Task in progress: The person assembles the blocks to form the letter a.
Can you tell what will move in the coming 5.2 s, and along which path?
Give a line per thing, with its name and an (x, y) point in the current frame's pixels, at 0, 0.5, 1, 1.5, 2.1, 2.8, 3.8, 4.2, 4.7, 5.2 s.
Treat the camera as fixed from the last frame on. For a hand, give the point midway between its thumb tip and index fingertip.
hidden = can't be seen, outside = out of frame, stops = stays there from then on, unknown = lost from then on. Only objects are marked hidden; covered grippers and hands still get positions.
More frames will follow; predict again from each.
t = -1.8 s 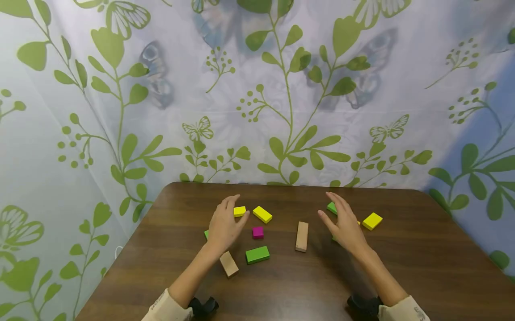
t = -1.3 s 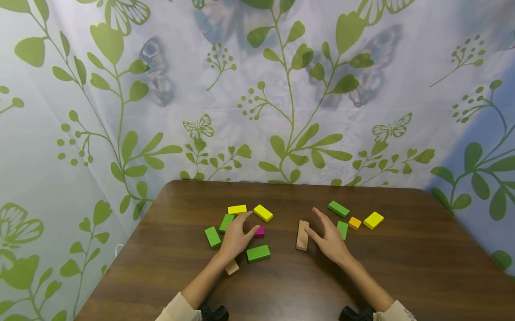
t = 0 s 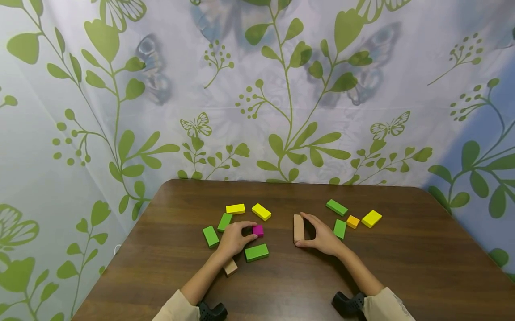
long natural wood block: (299, 228) (292, 222) stops
small magenta block: (257, 231) (274, 231) (286, 241) (289, 239) stops
green rectangular block: (257, 252) (257, 252) (257, 252) (257, 252) (257, 252) (257, 252) (257, 252) (257, 252) (258, 242) (265, 245)
left hand: (261, 231) (277, 231) (290, 241) (291, 238) (291, 239) (291, 240) (293, 240) (276, 238) (262, 245) (271, 247)

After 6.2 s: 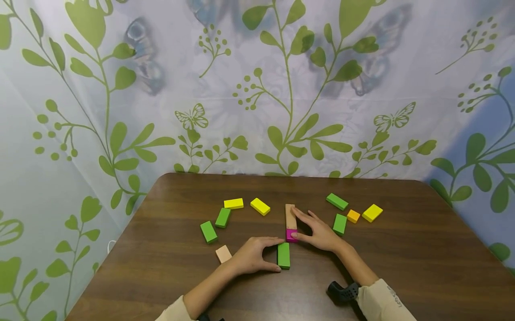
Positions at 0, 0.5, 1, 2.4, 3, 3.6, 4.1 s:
green rectangular block: (283, 255) (286, 253) (290, 252) stops

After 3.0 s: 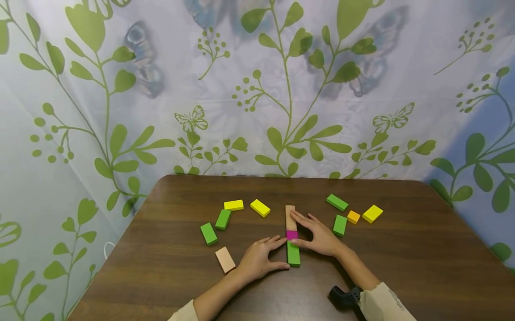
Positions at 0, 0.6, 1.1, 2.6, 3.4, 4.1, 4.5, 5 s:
yellow rectangular block: (260, 208) (260, 208) (260, 208) (262, 210) (272, 207) stops
left hand: (293, 252) (293, 253) (293, 252) (265, 209) (273, 206) (278, 206) (278, 206) (257, 198)

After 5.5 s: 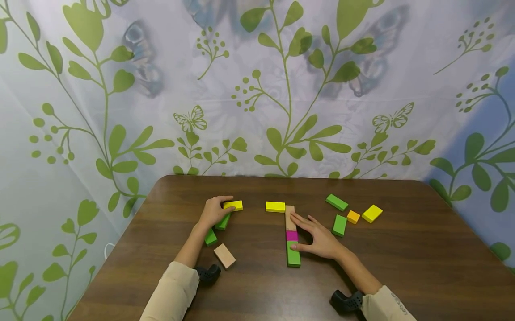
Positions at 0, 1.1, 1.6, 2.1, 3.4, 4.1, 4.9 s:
yellow rectangular block: (233, 206) (255, 208) stops
green rectangular block: (223, 222) (223, 222) (223, 222) (223, 222) hidden (222, 220) (250, 231)
left hand: (238, 203) (260, 207) (262, 206) (262, 206) (245, 207) (230, 220) (256, 231)

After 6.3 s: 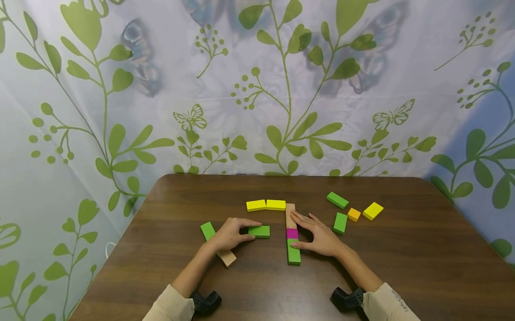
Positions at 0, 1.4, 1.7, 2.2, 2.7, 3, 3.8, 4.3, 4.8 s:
green rectangular block: (259, 232) (276, 234) stops
green rectangular block: (208, 230) (208, 230) (208, 230) (208, 230) (208, 230) (208, 230) (216, 233) (232, 228) (252, 230)
left hand: (262, 231) (279, 233) (279, 233) (274, 230) (235, 220) (218, 225) (217, 232) (230, 229) (251, 233)

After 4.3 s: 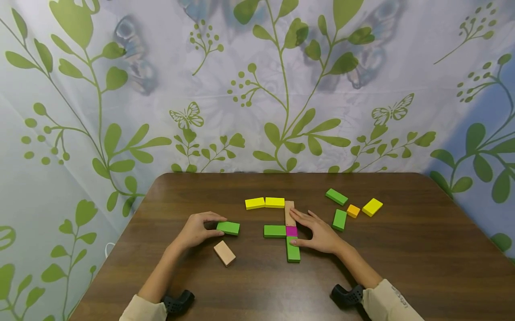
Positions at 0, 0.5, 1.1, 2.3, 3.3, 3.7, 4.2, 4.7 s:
green rectangular block: (229, 228) (250, 229) (251, 233) stops
left hand: (228, 228) (249, 231) (252, 235) (254, 235) (242, 236) (232, 247) (234, 252) (238, 246)

